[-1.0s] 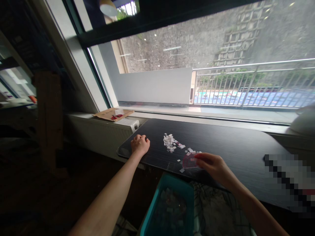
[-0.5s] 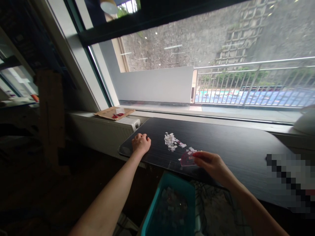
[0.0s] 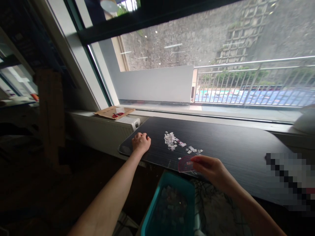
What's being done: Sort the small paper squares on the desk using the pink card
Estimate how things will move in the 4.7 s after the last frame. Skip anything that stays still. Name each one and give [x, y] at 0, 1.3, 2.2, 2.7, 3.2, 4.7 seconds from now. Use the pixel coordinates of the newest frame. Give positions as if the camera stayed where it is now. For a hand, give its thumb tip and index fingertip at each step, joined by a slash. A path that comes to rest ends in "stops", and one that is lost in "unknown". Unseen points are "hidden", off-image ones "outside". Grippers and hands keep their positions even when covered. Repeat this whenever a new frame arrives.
pink transparent protractor card: [186, 165] [205, 151] [213, 160] [217, 168] [221, 173] [202, 161]
right hand: [193, 164]/[190, 161] [210, 152]/[207, 149] [222, 160]/[218, 159] [224, 166]/[220, 164] [230, 171]/[224, 169] [207, 163]/[204, 160]

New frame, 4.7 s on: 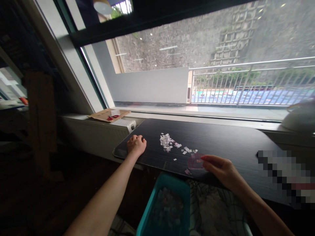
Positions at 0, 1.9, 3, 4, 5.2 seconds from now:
pink transparent protractor card: [196, 161] hidden hidden [195, 156] [211, 164]
pile of small paper squares: [167, 142] hidden hidden [183, 153] [186, 154]

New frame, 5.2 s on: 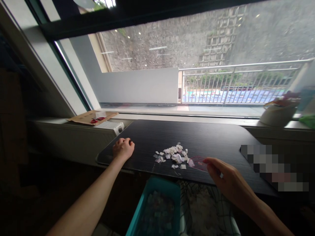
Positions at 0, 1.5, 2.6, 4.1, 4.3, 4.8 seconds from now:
pink transparent protractor card: [199, 164] [206, 173] [191, 176] [209, 166] [207, 168] [212, 171]
right hand: [208, 166]/[202, 163] [216, 173]/[210, 172] [203, 183]/[198, 178] [217, 169]/[211, 165] [218, 168]/[212, 165] [223, 175]/[218, 170]

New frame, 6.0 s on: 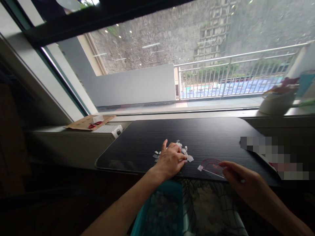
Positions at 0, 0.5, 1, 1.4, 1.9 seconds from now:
left hand: [186, 162]/[186, 162] [176, 160]/[181, 163] [185, 212]/[187, 201] outside outside

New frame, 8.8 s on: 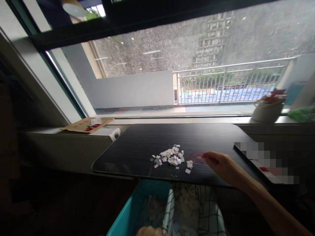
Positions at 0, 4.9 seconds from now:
pink transparent protractor card: [197, 158] [189, 158]
right hand: [206, 159]/[202, 159] [198, 158]/[193, 160]

